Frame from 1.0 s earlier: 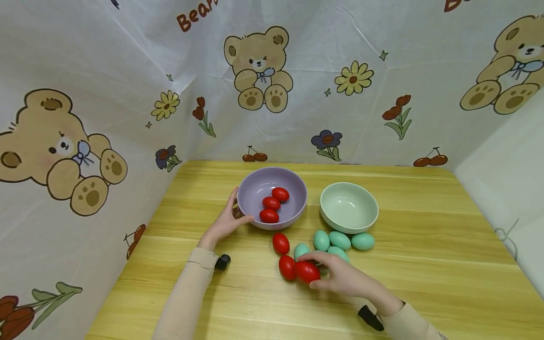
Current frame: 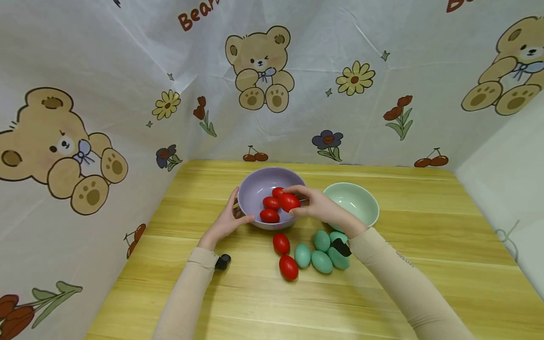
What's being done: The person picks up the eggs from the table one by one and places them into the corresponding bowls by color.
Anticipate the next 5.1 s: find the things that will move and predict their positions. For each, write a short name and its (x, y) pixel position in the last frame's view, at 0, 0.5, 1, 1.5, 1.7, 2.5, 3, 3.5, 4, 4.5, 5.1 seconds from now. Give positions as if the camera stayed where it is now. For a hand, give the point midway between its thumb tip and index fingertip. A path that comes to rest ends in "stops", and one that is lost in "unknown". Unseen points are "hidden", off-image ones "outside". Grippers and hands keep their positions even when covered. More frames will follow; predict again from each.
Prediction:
red egg: (289, 202) (282, 202) (281, 212) (280, 214) (279, 214) (277, 217) (277, 217) (281, 213) stops
right hand: (289, 203) (283, 202) (283, 213) (282, 214) (282, 216) (280, 217) (281, 214) (284, 209) (290, 212) (292, 234) (289, 259)

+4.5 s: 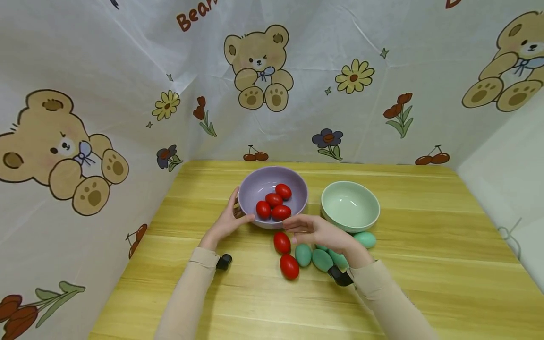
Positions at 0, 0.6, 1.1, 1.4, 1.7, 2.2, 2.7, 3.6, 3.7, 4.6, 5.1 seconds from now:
red egg: (289, 267) (289, 267) (289, 266) (287, 268) (283, 273) (281, 274) (282, 274) (284, 210) (283, 206) (269, 214) (269, 216)
right hand: (292, 233) (289, 258) (286, 264) (285, 268) (282, 273) (280, 275) (280, 276) (285, 209) (284, 203) (271, 213) (272, 217)

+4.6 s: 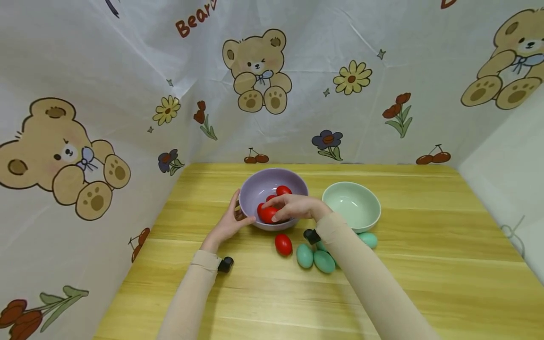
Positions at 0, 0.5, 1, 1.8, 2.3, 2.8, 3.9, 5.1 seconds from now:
right hand: (271, 215) (272, 219) (273, 221) (274, 213) (282, 209) (286, 214) (288, 244) (281, 247)

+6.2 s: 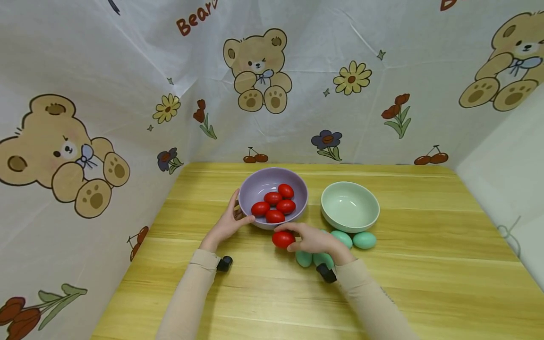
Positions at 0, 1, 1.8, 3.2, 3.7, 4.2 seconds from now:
red egg: (283, 240) (285, 210) (276, 214) stops
right hand: (285, 240) (287, 209) (279, 215) (282, 218) (280, 215) (282, 212)

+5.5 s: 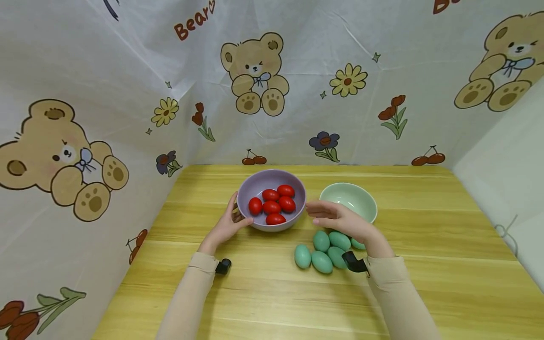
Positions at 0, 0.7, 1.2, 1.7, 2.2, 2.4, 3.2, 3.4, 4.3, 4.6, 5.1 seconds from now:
left hand: (247, 205) (247, 205) (247, 205) (247, 206) (247, 220) (251, 226) (279, 249) (292, 254) (310, 256) stops
right hand: (314, 214) (358, 221) (389, 205) (384, 206) (377, 206) (375, 207) unknown

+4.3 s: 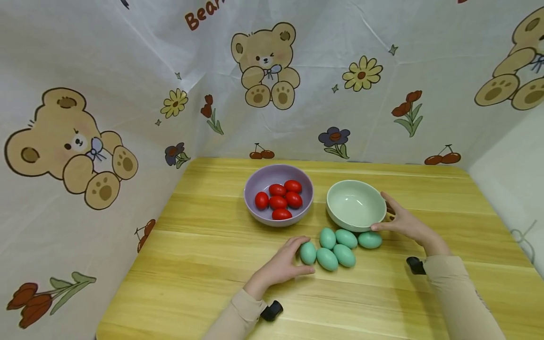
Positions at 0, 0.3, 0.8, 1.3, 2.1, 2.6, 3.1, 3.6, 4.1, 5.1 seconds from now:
mint green egg: (308, 252) (307, 252) (307, 252) (308, 242) (341, 206) (353, 200) (359, 206) (358, 210) (358, 211) (349, 210)
left hand: (316, 254) (317, 252) (316, 252) (316, 240) (349, 204) (361, 200) (368, 208) (365, 215) (363, 214) (345, 202)

